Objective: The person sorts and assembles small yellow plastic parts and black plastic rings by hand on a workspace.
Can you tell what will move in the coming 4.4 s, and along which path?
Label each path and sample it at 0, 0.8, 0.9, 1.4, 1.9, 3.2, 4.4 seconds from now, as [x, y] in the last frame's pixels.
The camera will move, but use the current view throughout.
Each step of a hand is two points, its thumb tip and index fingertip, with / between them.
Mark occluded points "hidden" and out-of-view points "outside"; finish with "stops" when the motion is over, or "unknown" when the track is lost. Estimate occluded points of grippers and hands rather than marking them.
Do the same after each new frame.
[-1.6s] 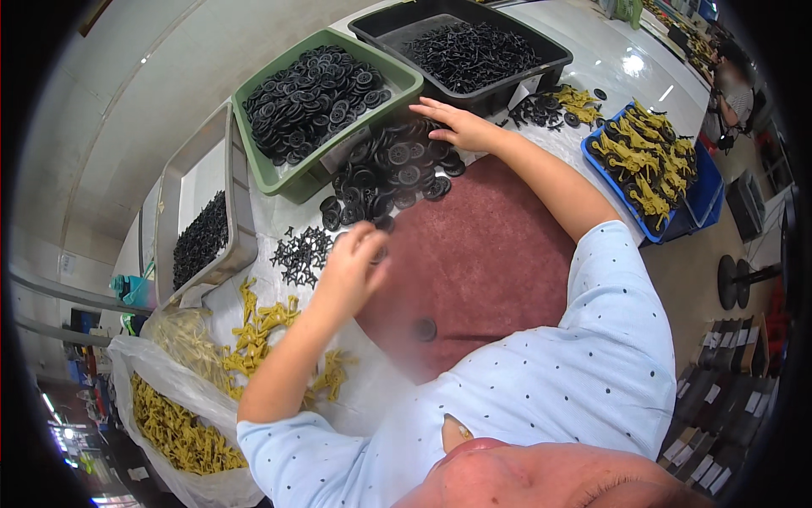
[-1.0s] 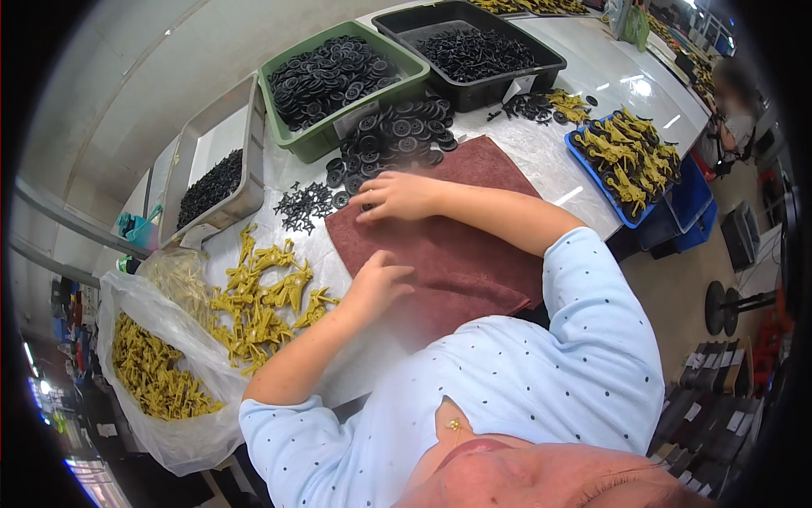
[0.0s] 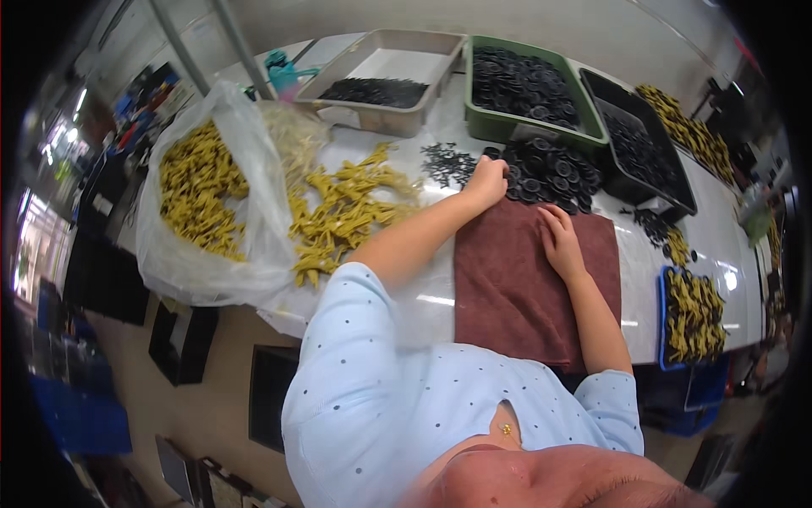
yellow plastic motorcycle frame half: hidden [402, 242] [404, 241] [469, 264] [499, 214] [483, 212] [483, 212]
yellow plastic motorcycle frame half: hidden hidden hidden hidden [421, 239] [432, 281] [432, 281]
left hand: [501, 180]/[503, 172] [407, 261]/[402, 225] [406, 264]/[404, 228] [472, 294]/[470, 248] [423, 254]/[402, 231] [431, 350]/[443, 346] [399, 204]/[406, 182]
right hand: [544, 229]/[540, 210] [501, 243]/[492, 230] [482, 255]/[473, 242] [477, 269]/[475, 275] [514, 220]/[508, 226] [613, 307]/[620, 318] [521, 207]/[514, 190]

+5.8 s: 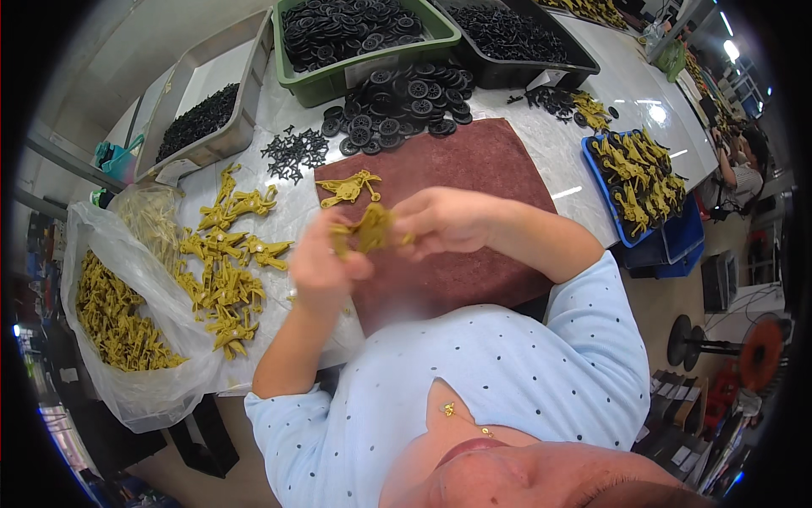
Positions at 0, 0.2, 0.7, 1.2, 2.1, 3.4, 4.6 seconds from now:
yellow plastic motorcycle frame half: [372, 230] [431, 157] [436, 162] [430, 165] stops
yellow plastic motorcycle frame half: hidden hidden [271, 249] [274, 248] [381, 226] [490, 147] [500, 155]
yellow plastic motorcycle frame half: hidden [275, 239] [301, 266] [322, 287] stops
left hand: [361, 241]/[331, 212] [301, 237]/[272, 214] [335, 276]/[310, 255] [277, 270]/[281, 237] [399, 242]/[376, 187] [408, 208]/[404, 177] [255, 242]/[247, 218]
right hand: [393, 223]/[391, 237] [458, 153]/[454, 159] [457, 163]/[460, 157] [429, 187]/[420, 154] [386, 228]/[379, 234] [506, 149]/[501, 146] [449, 186]/[438, 155]

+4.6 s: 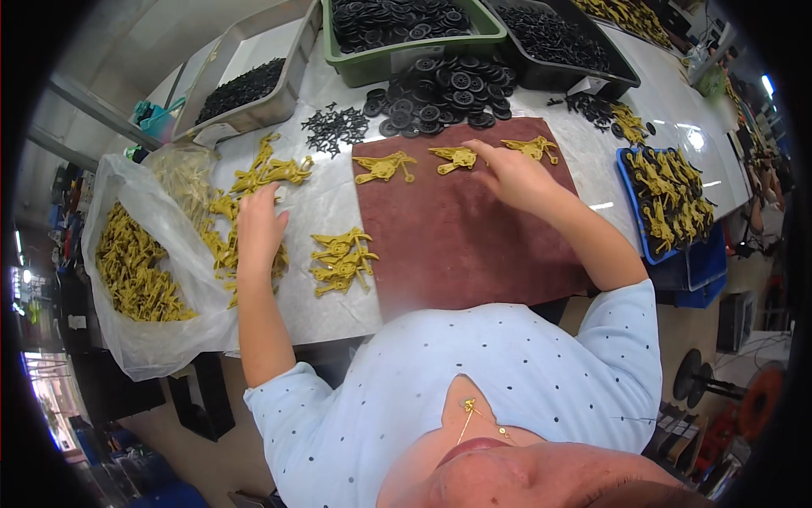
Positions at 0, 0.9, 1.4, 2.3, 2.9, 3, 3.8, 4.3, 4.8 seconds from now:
yellow plastic motorcycle frame half: [273, 177] [361, 206] [390, 216] [402, 230] stops
yellow plastic motorcycle frame half: hidden hidden hidden hidden [253, 224] [270, 226] [407, 217] [432, 227] [443, 256]
left hand: [281, 211]/[276, 187] [359, 190]/[362, 184] [397, 237]/[389, 196] [341, 254]/[325, 225] [235, 224]/[234, 216] [247, 215]/[255, 205] [383, 216]/[399, 202] [382, 227]/[378, 181] [455, 284]/[423, 222]
right hand: [479, 176]/[470, 144] [377, 194]/[378, 209] [389, 220]/[387, 227] [429, 228]/[433, 206] [386, 214]/[379, 175] [372, 213]/[358, 176] [451, 173]/[430, 180] [448, 195]/[434, 209] [435, 211]/[420, 225]

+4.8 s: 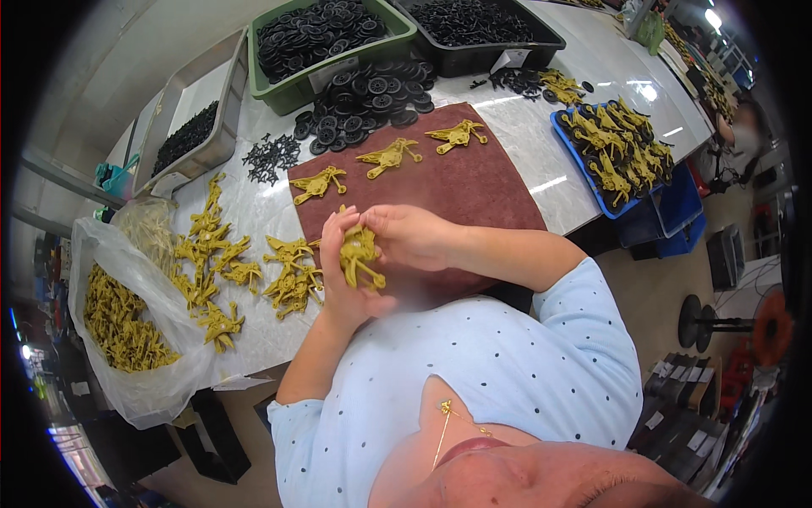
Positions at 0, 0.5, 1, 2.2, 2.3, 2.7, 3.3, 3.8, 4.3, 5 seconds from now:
yellow plastic motorcycle frame half: [358, 250] [374, 242] [395, 161] [411, 194] stops
yellow plastic motorcycle frame half: hidden hidden hidden [215, 244] [230, 239] [319, 223] [355, 208] [346, 203] [359, 220] [478, 162]
left hand: [391, 277]/[343, 223] [399, 253]/[356, 203] [249, 233]/[235, 229] [224, 257]/[211, 244] [226, 242]/[216, 225] [331, 238]/[309, 207] [365, 246]/[366, 220] [338, 209]/[330, 186] [373, 250]/[376, 239] [233, 240]/[230, 232]
right hand: [367, 212]/[356, 229] [374, 243]/[374, 263] [432, 160]/[428, 174] [397, 194]/[391, 172] [381, 197]/[372, 183] [356, 214]/[354, 201] [377, 223]/[371, 234] [399, 208]/[392, 219] [379, 227]/[375, 240] [504, 165]/[499, 172]

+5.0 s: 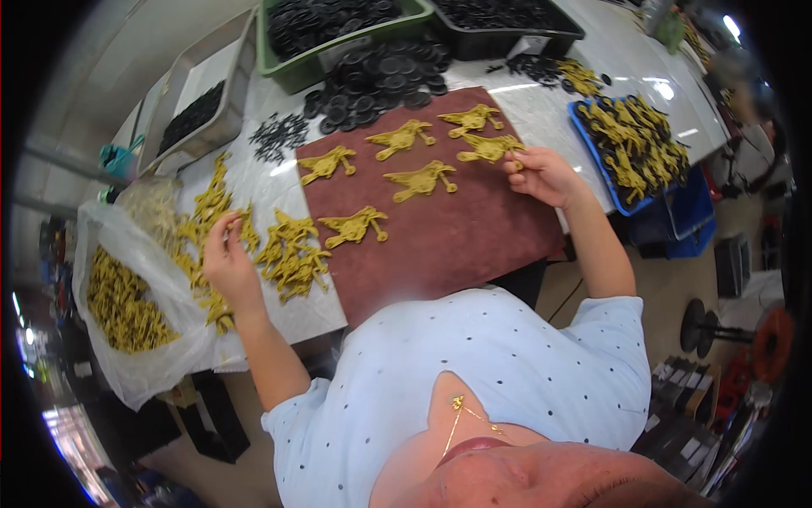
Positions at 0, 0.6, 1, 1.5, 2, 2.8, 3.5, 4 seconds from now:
yellow plastic motorcycle frame half: hidden [244, 232] [224, 225] [342, 220] [370, 280] stops
yellow plastic motorcycle frame half: hidden hidden hidden hidden hidden [191, 233] [353, 252] [378, 247]
left hand: [235, 224]/[231, 216] [253, 243]/[241, 219] [222, 231]/[231, 233] [378, 262]/[364, 233] [326, 270]/[312, 238] [188, 248]/[182, 245] [337, 261]/[353, 244] [408, 277]/[370, 222]
right hand: [517, 153]/[511, 159] [520, 153]/[528, 139] [523, 154]/[528, 141] [360, 254]/[353, 218] [390, 271]/[387, 255] [397, 234]/[389, 218] [390, 239]/[373, 226] [387, 265]/[384, 263]

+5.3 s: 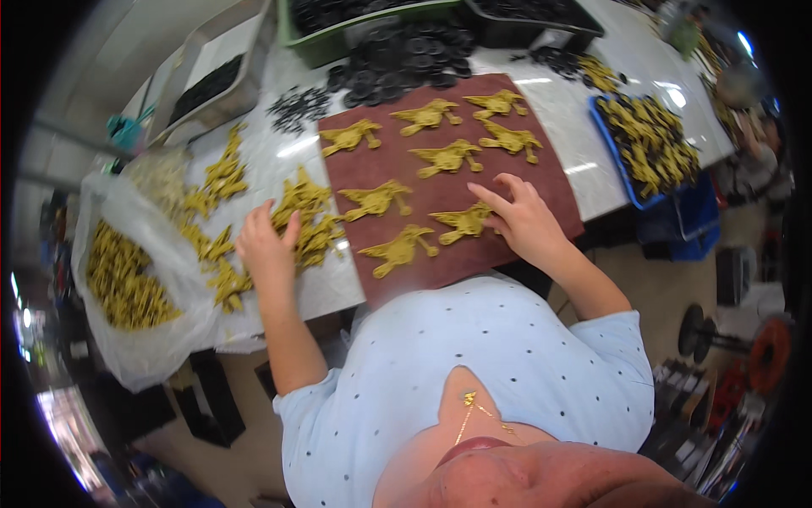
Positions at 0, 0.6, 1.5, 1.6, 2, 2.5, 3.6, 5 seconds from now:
yellow plastic motorcycle frame half: [464, 221] [491, 215] stops
yellow plastic motorcycle frame half: hidden [233, 272] [355, 242] [370, 227] [408, 194] [448, 212] [527, 196] hidden
left hand: [296, 217]/[266, 203] [262, 270]/[242, 256] [321, 232]/[336, 209] [347, 203]/[368, 190] [402, 201]/[397, 155] [468, 232]/[445, 175] [291, 208]/[274, 191] [292, 201]/[277, 189]
right hand: [495, 217]/[480, 187] [504, 238]/[488, 184] [391, 261]/[378, 211] [398, 261]/[390, 224] [441, 224]/[445, 204] [451, 219]/[445, 233] [560, 188]/[560, 187] [471, 179]/[459, 169]

